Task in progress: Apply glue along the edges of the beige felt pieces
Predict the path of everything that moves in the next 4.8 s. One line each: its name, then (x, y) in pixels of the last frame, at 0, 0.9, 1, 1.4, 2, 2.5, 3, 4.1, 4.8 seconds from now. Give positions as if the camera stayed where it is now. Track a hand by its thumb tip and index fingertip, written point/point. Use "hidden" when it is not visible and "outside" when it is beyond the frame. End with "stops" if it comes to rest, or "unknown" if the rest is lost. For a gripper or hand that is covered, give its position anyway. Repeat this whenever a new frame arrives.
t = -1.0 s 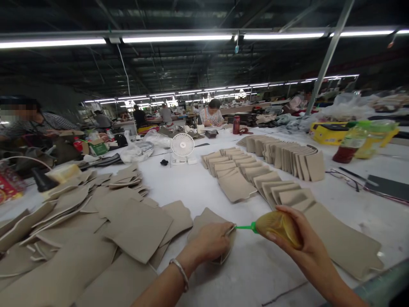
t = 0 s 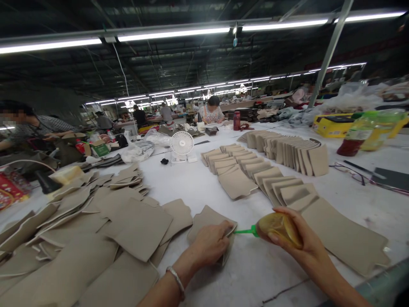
yellow glue bottle with green nozzle: (276, 229) (279, 231) (280, 229) (278, 230) (275, 239) (273, 253) (281, 246) stops
right hand: (270, 228)/(274, 211) (275, 231)/(281, 214) (275, 230)/(282, 213) (273, 230)/(279, 215) (271, 241)/(274, 222) (272, 249)/(272, 229) (273, 249)/(278, 229) (276, 244)/(281, 225) (277, 248)/(282, 228)

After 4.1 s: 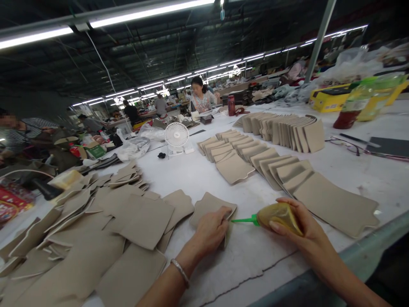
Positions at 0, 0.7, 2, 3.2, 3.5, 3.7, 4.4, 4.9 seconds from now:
yellow glue bottle with green nozzle: (277, 219) (278, 221) (278, 208) (276, 207) (272, 220) (272, 220) (274, 220) (269, 237)
right hand: (271, 220)/(277, 203) (273, 224)/(278, 205) (273, 209)/(279, 192) (270, 206)/(277, 194) (269, 215)/(272, 202) unknown

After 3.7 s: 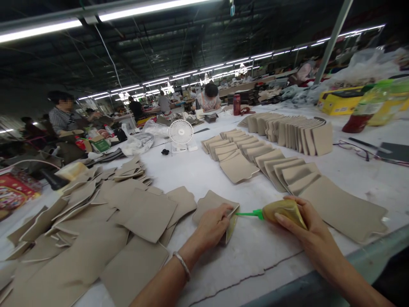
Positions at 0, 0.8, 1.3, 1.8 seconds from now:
yellow glue bottle with green nozzle: (277, 220) (279, 220) (273, 237) (277, 230)

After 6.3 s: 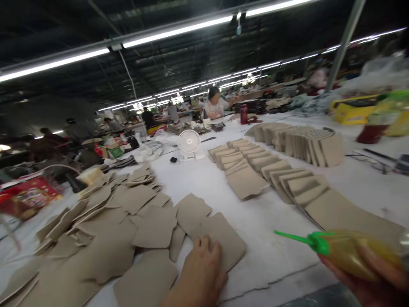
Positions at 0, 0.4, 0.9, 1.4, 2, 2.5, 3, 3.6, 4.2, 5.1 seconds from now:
yellow glue bottle with green nozzle: hidden (342, 250) (342, 247) (348, 238) (363, 248) (281, 228) (266, 225) (272, 220) (274, 230) (277, 249)
beige felt piece: (219, 241) (218, 236) (214, 234) (213, 230) stops
left hand: (218, 272)/(220, 250) (224, 257)/(227, 244) (229, 254)/(228, 243) (230, 241)/(228, 232) (226, 235)/(227, 232) (223, 229)/(231, 225) (222, 229)/(230, 226) (225, 231)/(230, 227) (224, 232)/(230, 228) (226, 234)/(230, 224)

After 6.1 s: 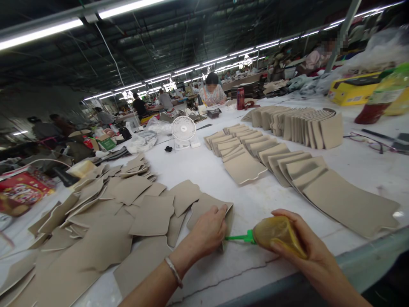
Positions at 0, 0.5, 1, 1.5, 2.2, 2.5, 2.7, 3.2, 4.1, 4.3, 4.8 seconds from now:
yellow glue bottle with green nozzle: (277, 236) (275, 241) (277, 223) (276, 212) (276, 212) (278, 219) (278, 213) (274, 210) (275, 208) (271, 220) (271, 222)
right hand: (272, 238)/(274, 217) (271, 237)/(271, 219) (273, 226)/(277, 208) (273, 211)/(280, 197) (271, 211)/(278, 195) (272, 216)/(279, 199) (272, 213)/(281, 195) (270, 210)/(277, 194) (272, 208)/(278, 194) (268, 215)/(271, 201) (267, 221)/(271, 207)

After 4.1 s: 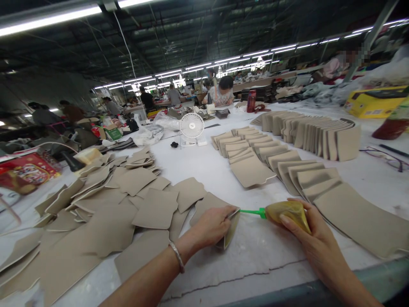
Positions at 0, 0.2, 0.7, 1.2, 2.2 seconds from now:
yellow glue bottle with green nozzle: (285, 216) (281, 227) (281, 229) (283, 230) (285, 231)
right hand: (283, 215)/(289, 202) (278, 222)/(281, 208) (277, 228)/(281, 214) unknown

